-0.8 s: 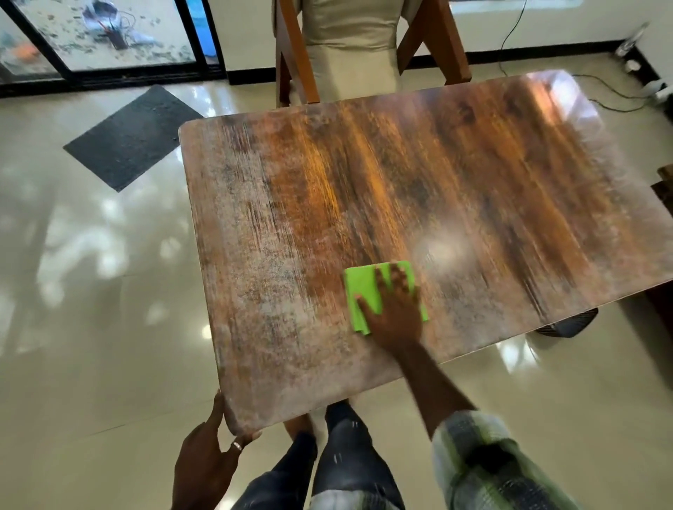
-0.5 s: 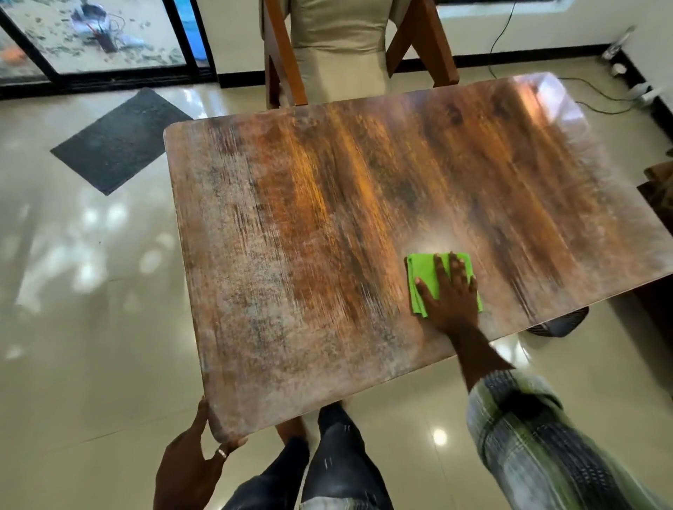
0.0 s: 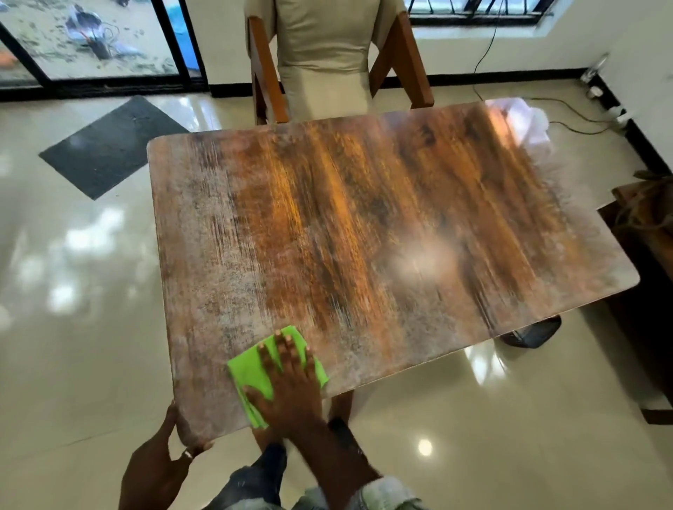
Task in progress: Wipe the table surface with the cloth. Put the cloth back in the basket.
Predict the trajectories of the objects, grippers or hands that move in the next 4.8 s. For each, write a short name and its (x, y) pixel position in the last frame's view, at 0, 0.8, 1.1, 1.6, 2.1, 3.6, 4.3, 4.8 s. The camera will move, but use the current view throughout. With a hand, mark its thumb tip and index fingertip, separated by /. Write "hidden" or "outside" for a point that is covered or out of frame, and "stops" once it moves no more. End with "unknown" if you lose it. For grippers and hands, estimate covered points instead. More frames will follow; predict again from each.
green folded cloth: (278, 374) (374, 334) (377, 336) (380, 331) (392, 305) (430, 334) (442, 345) (522, 371)
left hand: (200, 457)/(168, 406) (334, 348)/(319, 339) (355, 345)/(350, 348) (369, 327)/(364, 326) (366, 285)/(373, 288) (433, 335)/(448, 318) (442, 305)/(450, 305) (509, 292)/(501, 307)
right hand: (249, 387)/(266, 346) (398, 323)/(403, 317) (398, 333)/(407, 322) (393, 330)/(399, 328) (411, 305)/(423, 269) (409, 260)/(399, 259) (489, 296)/(449, 315) (609, 358)/(526, 341)

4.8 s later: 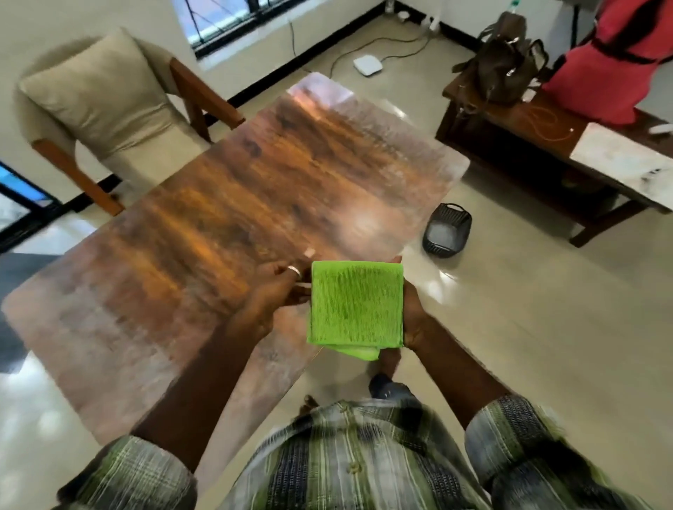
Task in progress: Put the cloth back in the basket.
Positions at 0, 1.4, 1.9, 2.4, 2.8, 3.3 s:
green folded cloth: (356, 305) (529, 178) (516, 177) (478, 219) (455, 227) (475, 206)
left hand: (308, 257)/(314, 270) (517, 162)/(522, 164) (508, 164)/(506, 165) (468, 208)/(464, 213) (449, 221)/(445, 221) (473, 202)/(467, 204)
right hand: (388, 262)/(355, 279) (553, 165)/(534, 170) (530, 171)/(524, 176) (487, 218)/(486, 222) (462, 227)/(461, 229) (481, 204)/(478, 207)

